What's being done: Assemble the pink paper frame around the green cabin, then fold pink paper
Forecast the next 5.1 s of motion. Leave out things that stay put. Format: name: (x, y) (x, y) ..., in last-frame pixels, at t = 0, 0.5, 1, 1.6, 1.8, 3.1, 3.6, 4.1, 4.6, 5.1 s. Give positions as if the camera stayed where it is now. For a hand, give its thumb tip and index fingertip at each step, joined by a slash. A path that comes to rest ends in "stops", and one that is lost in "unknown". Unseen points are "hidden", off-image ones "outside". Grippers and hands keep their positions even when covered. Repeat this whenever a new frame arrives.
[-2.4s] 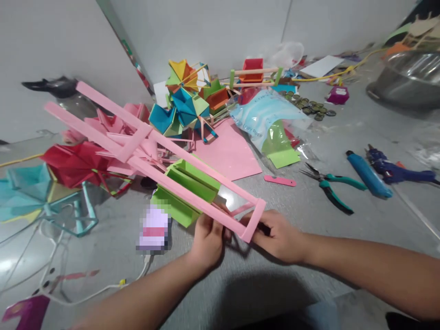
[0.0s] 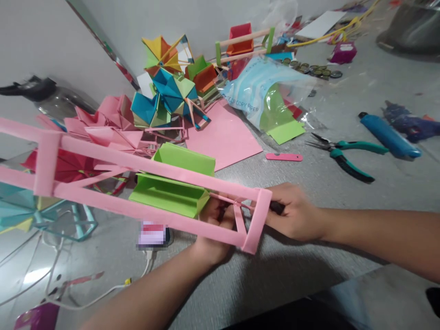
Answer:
pink paper frame with green paddle wheel: (155, 182) (154, 184) (154, 182) (151, 176) (150, 178) (159, 175) (176, 169) (188, 164) (187, 163) (174, 167)
right hand: (249, 212)/(252, 220) (247, 213)/(254, 222) (247, 217)/(256, 224) (254, 174)/(253, 170) (257, 174)/(257, 170) (263, 231)/(248, 231) (263, 249)/(234, 227) (262, 262)/(235, 223) (264, 251)/(247, 213) (245, 209)/(245, 191)

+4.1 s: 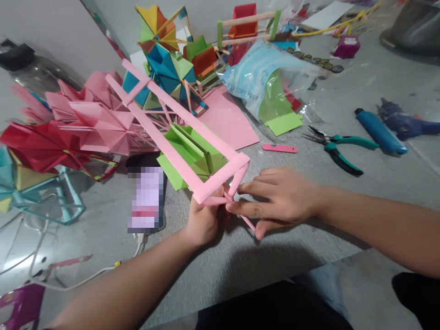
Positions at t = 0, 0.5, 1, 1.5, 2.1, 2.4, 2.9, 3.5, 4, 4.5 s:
pink paper frame with green paddle wheel: (182, 147) (181, 145) (167, 148) (167, 148) (167, 147) (168, 147) (168, 146) (167, 146) (165, 148) (158, 153)
left hand: (227, 183)/(227, 205) (223, 182)/(225, 202) (216, 179)/(221, 196) (216, 178)/(220, 196) (218, 179)/(220, 198) (219, 179)/(219, 199) (220, 181)/(218, 202) (218, 180)/(217, 200) (220, 180)/(219, 198) (217, 178)/(220, 198)
right hand: (252, 245)/(227, 209) (254, 235)/(240, 200) (238, 197)/(239, 181) (242, 204)/(240, 204) (245, 170)/(249, 177) (242, 180)/(237, 175) (242, 181)/(239, 174) (242, 184)/(249, 180) (240, 188)/(251, 183) (243, 181)/(254, 183)

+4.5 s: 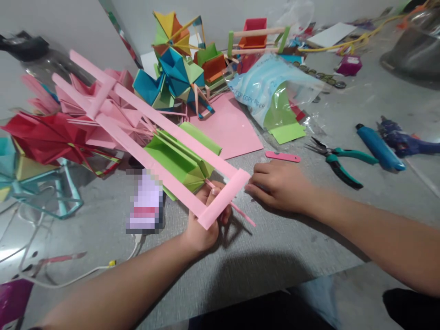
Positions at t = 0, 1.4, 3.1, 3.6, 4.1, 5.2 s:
pink paper frame with green paddle wheel: (166, 153) (150, 160) (147, 160) (147, 160) (149, 159) (151, 159)
right hand: (245, 186)/(255, 189) (243, 209)/(238, 211) (247, 241)/(222, 200) (248, 216)/(250, 209) (260, 183)/(271, 201) (255, 180)/(265, 196)

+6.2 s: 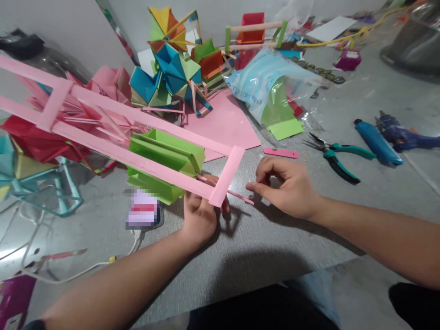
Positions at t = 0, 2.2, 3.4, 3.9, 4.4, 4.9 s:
left hand: (219, 183)/(218, 193) (218, 177)/(224, 194) (222, 179)/(217, 197) (223, 178)/(217, 197) (216, 172)/(219, 199) (216, 174)/(220, 201)
right hand: (245, 185)/(259, 186) (246, 237)/(226, 195) (248, 174)/(254, 182) (248, 174)/(249, 174) (247, 181)/(246, 174) (251, 170)/(256, 182)

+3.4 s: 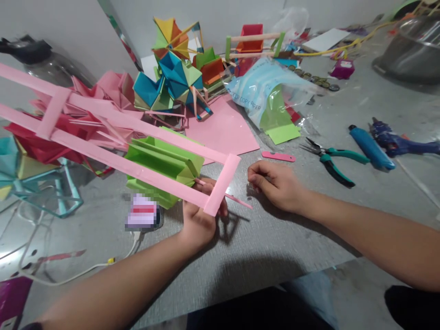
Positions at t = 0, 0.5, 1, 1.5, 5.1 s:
pink paper frame with green paddle wheel: (148, 158) (147, 158) (148, 160) (149, 160) (189, 157)
left hand: (222, 180)/(216, 198) (223, 180)/(217, 198) (216, 174)/(218, 201) (216, 176)/(219, 203) (236, 210)/(232, 217)
right hand: (247, 177)/(252, 184) (247, 177)/(247, 177) (246, 183)/(245, 177) (250, 172)/(255, 184) (254, 232)/(234, 225)

